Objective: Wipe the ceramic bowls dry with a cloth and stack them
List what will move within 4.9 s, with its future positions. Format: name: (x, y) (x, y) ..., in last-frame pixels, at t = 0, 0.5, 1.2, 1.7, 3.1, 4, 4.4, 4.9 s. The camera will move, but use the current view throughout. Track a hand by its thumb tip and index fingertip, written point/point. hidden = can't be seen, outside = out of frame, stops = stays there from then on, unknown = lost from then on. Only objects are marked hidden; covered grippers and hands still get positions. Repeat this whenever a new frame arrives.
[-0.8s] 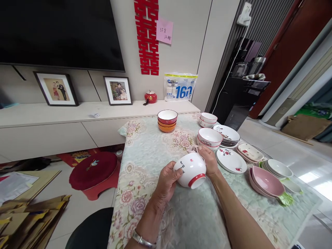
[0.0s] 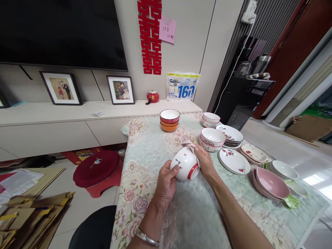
white floral bowl with red rim: (185, 164) (189, 166) (184, 164) (182, 164) (180, 161) (175, 157) stops
pale pink cloth: (190, 146) (197, 147) (191, 147) (198, 157) (182, 161) (178, 173) (179, 166) (178, 173)
left hand: (179, 165)/(179, 163) (179, 165)/(182, 159) (179, 166)/(178, 162) (167, 158)/(169, 156) (181, 163)/(180, 153) (174, 159)/(166, 149) stops
right hand: (194, 147)/(188, 144) (198, 145)/(195, 150) (195, 148)/(188, 143) (195, 152)/(189, 150) (184, 164)/(178, 158) (181, 178)/(174, 177) (173, 173)/(171, 172) (180, 176)/(176, 176)

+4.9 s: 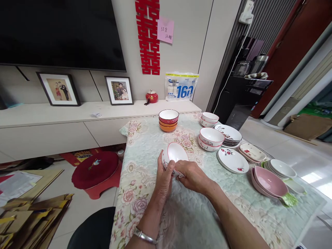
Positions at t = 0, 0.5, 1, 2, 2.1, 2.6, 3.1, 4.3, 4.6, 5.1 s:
pale pink cloth: (177, 173) (177, 173) (178, 170) (180, 170) (180, 168) (178, 172) (179, 173) (178, 173) (178, 171) (185, 171)
left hand: (174, 159)/(164, 150) (172, 159)/(165, 150) (174, 160)/(163, 150) (174, 160)/(163, 151) (175, 160)/(163, 151) (173, 159)/(164, 151) (174, 159)/(164, 151) (173, 159)/(165, 151) (173, 159)/(165, 151) (166, 156)/(172, 152)
right hand: (179, 176)/(175, 176) (179, 176)/(173, 175) (175, 175)/(173, 173) (175, 173)/(175, 174) (174, 172)/(175, 172) (176, 174)/(175, 175) (180, 174)/(176, 175) (183, 173)/(177, 175) (177, 176)/(173, 173) (176, 179)/(177, 176)

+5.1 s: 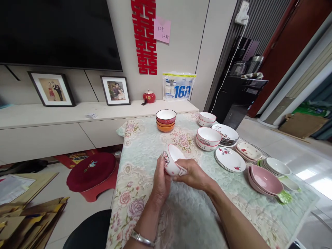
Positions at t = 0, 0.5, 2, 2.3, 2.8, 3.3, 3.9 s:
white floral bowl with red rim: (174, 160) (178, 167) (181, 167) (179, 162) (185, 170) (176, 168) (184, 163)
pale pink cloth: (182, 171) (197, 159) (185, 146) (195, 161) (194, 148) (173, 152) (200, 159)
left hand: (163, 156)/(169, 152) (162, 156)/(172, 154) (171, 162)/(168, 172) (164, 159)/(165, 158) (178, 167)/(175, 170) (177, 165)/(176, 164) (171, 163)/(174, 160)
right hand: (173, 180)/(174, 176) (192, 160)/(184, 155) (188, 149)/(184, 147) (191, 147)/(184, 149) (193, 147)/(193, 154) (178, 161)/(173, 154) (194, 145)/(188, 149)

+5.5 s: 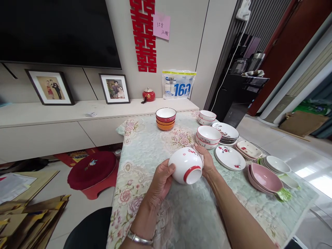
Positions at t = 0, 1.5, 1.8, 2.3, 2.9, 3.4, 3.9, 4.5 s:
white floral bowl with red rim: (186, 165) (176, 159) (182, 150) (175, 156) (179, 166) (184, 161) (179, 159) (174, 160)
pale pink cloth: hidden (195, 163) (195, 154) (172, 170) (178, 160) (180, 178) (182, 176) (183, 165)
left hand: (175, 164)/(179, 160) (160, 155)/(165, 150) (169, 157)/(169, 151) (170, 158)/(170, 155) (180, 163)/(176, 152) (177, 161)/(175, 152) (183, 167)/(172, 151) (172, 160)/(163, 150)

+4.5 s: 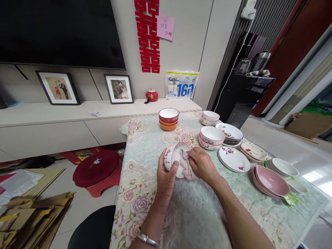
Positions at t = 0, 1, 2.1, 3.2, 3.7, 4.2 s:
white floral bowl with red rim: (177, 160) (175, 157) (173, 159) (167, 156) (170, 150) (174, 145)
pale pink cloth: (186, 165) (193, 166) (186, 173) (187, 175) (182, 183) (184, 179)
left hand: (176, 160)/(167, 150) (163, 158)/(164, 151) (165, 157)/(163, 151) (158, 155)/(159, 149) unknown
right hand: (191, 157)/(187, 160) (189, 146)/(180, 152) (178, 161)/(177, 157) (175, 168)/(176, 171) (179, 164)/(175, 157) (182, 156)/(177, 159)

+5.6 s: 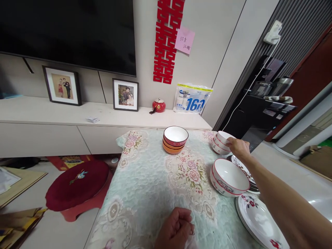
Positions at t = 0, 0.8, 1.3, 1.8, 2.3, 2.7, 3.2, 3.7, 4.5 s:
pale pink cloth: outside outside outside outside outside (184, 207) (189, 221) (178, 233) (175, 214)
red bowl with white interior: (175, 136) (174, 136) (177, 132) (180, 193) (179, 202) (187, 214) (191, 214) (181, 204) (181, 206)
left hand: (191, 222)/(191, 219) (191, 226)/(191, 220) (190, 225)/(190, 219) (162, 205)/(166, 188) (170, 209)/(165, 187) (175, 210)/(175, 189) (193, 234)/(180, 194) (172, 209)/(167, 188) (168, 208)/(169, 188)
right hand: (229, 143)/(227, 143) (181, 145)/(178, 142) (181, 140)/(181, 143) (194, 219)/(188, 230) outside (188, 218)/(180, 205) (185, 234)/(178, 231) (187, 248)/(169, 231) (185, 245)/(168, 234)

